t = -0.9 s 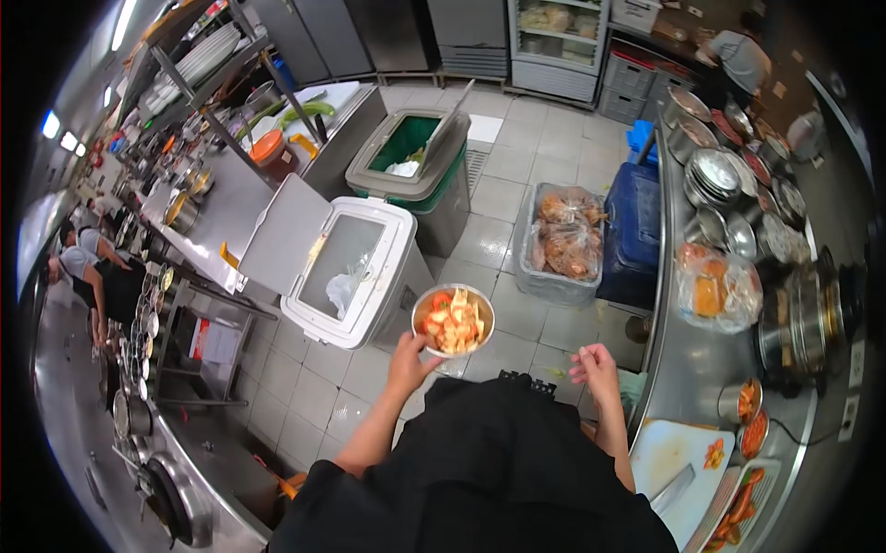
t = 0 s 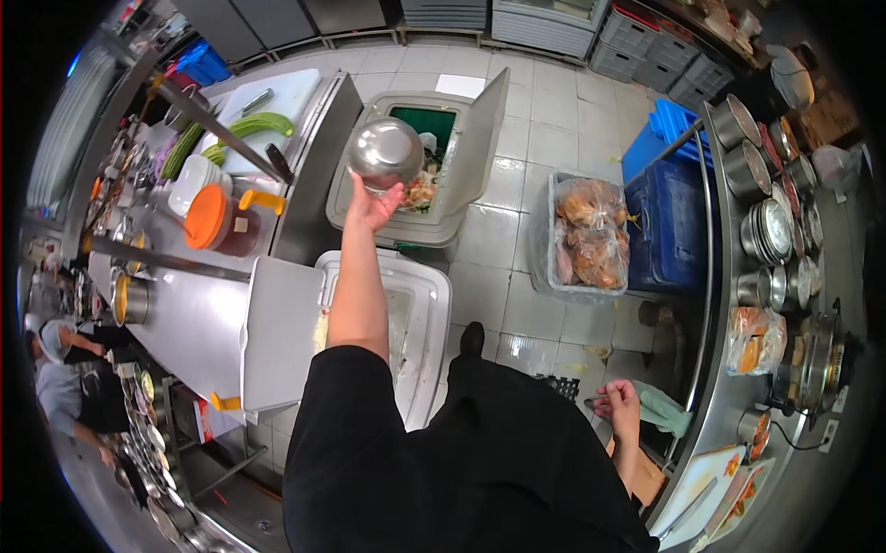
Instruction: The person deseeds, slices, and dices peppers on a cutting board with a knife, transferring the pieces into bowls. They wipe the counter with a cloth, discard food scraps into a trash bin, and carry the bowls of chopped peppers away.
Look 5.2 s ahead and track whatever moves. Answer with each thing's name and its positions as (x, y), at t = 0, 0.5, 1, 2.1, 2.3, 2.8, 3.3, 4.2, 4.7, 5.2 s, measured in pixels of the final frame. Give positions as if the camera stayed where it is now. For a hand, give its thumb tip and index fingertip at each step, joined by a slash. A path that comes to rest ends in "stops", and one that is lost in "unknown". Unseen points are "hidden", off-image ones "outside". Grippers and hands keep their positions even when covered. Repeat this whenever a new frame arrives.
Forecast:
round steel mixing bowl: (385, 152) (367, 178) (659, 374) outside stops
small pile of pepper trimmings: (732, 465) (732, 465) (732, 465) (732, 465) (731, 472) (732, 449) (731, 425) (736, 416) (734, 421) hidden
left hand: (349, 167)/(388, 174) (351, 201)/(376, 203) (653, 439)/(672, 427) (732, 484)/(735, 479) (738, 485)/(743, 479) (740, 462)/(742, 458) (752, 438)/(747, 442) (761, 421)/(759, 424) (763, 428)/(756, 429) (760, 414)/(758, 411)
right hand: (611, 381)/(607, 384) (614, 387)/(611, 391) (644, 493)/(640, 489) outside outside outside/(686, 552) (735, 494)/(733, 491) (755, 455)/(753, 454) (747, 457)/(746, 455) (757, 456)/(753, 454)

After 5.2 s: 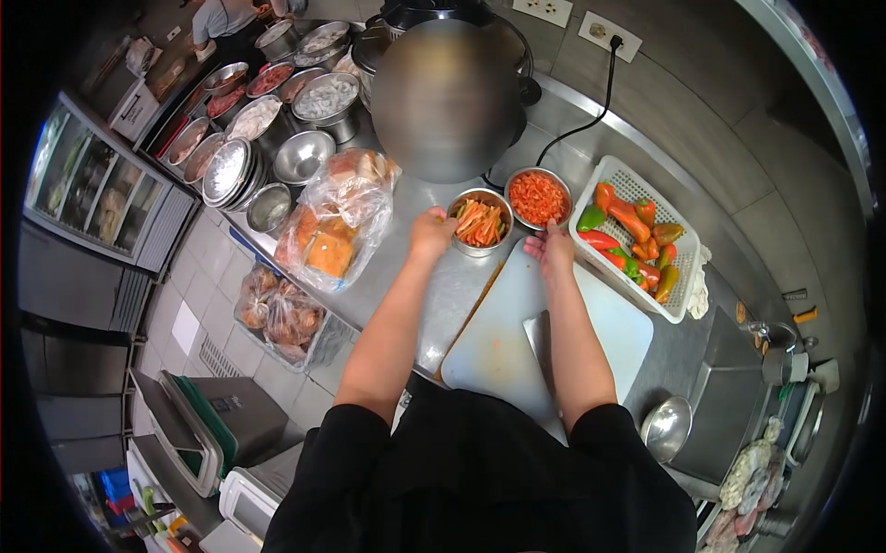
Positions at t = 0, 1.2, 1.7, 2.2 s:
steel bowl of pepper strips: (479, 221) (268, 463) (150, 435) (115, 400)
steel bowl of diced red peppers: (537, 198) (335, 296) (253, 338) (180, 305)
left hand: (454, 215)/(447, 219) (262, 475)/(261, 482) (147, 446)/(148, 453) (113, 411)/(113, 415)
right hand: (550, 216)/(546, 221) (341, 327)/(345, 320) (251, 348)/(253, 344) (176, 305)/(179, 302)

